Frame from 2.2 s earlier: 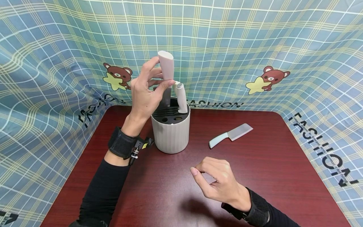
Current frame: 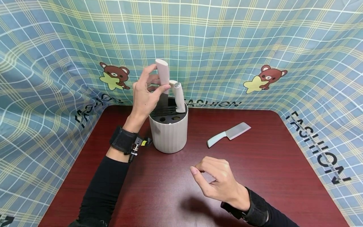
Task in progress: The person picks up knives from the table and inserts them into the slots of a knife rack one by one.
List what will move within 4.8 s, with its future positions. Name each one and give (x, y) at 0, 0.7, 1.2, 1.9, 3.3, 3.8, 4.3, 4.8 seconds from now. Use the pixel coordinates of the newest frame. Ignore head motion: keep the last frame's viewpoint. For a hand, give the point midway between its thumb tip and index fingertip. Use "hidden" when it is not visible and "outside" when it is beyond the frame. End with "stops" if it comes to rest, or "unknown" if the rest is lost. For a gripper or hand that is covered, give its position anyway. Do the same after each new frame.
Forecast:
knife with pale pink handle: (164, 83) (166, 85) (166, 87) (166, 90) (165, 94) (163, 94) (160, 96) (156, 99)
left hand: (165, 75) (166, 79) (166, 83) (167, 87) (166, 93) (164, 93) (161, 96) (157, 98)

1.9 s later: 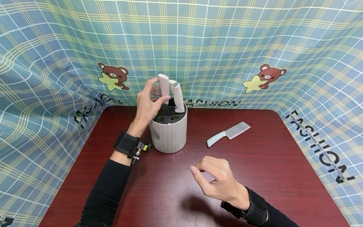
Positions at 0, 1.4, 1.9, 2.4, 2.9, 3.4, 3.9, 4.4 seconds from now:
knife with pale pink handle: (165, 90) (164, 94) (162, 95) (158, 96) (155, 99) stops
left hand: (166, 87) (165, 93) (163, 94) (159, 96) (156, 98) (150, 101) (153, 115) (170, 136)

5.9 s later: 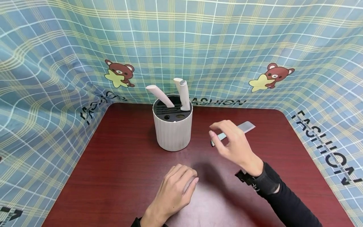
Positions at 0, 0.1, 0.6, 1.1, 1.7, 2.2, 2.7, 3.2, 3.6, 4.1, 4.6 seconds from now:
left hand: (198, 179) (197, 180) (197, 181) (196, 182) (196, 183) (196, 184) stops
right hand: (212, 131) (213, 128) (216, 121) (216, 125) (220, 131) (222, 136) (223, 137) (220, 135) stops

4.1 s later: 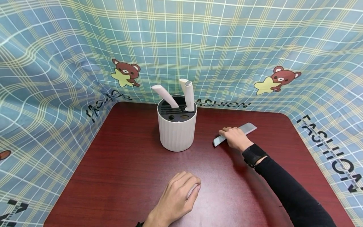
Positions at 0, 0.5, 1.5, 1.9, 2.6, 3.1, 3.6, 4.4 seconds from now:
small cleaver with light blue handle: (234, 134) (234, 132) (237, 128) (239, 126) (243, 121) (246, 117) (249, 115) (250, 110)
right hand: (224, 137) (225, 135) (230, 130) (232, 127) (239, 118) (244, 115) (249, 114) (250, 110)

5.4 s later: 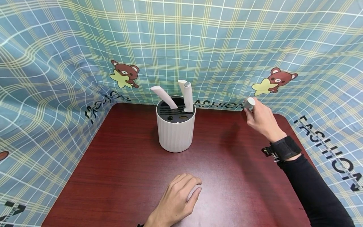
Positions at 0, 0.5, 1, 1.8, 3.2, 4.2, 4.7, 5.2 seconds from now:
small cleaver with light blue handle: (248, 105) (246, 105) (243, 106) (239, 111) (229, 127) (214, 148) (205, 161) (200, 171)
left hand: (202, 187) (202, 188) (203, 187) (202, 187) (201, 187) (197, 187) (197, 184) (194, 182)
right hand: (247, 106) (243, 105) (240, 106) (238, 109) (228, 123) (212, 143) (207, 155) (202, 165)

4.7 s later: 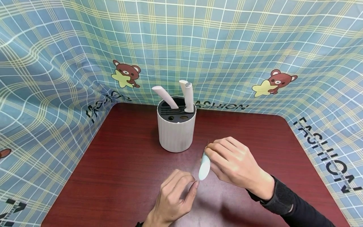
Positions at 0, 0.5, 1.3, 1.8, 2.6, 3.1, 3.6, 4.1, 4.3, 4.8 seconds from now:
small cleaver with light blue handle: (205, 160) (200, 170) (195, 175) (192, 179) (190, 181) (190, 179) (187, 172) (179, 158) (178, 151) (174, 136)
left hand: (197, 183) (194, 181) (192, 183) (192, 184) (192, 183) (191, 178) (188, 169) (182, 154) (181, 146) (178, 129)
right hand: (207, 154) (202, 164) (196, 170) (193, 175) (193, 177) (192, 175) (191, 177) (192, 172) (192, 168) (191, 165)

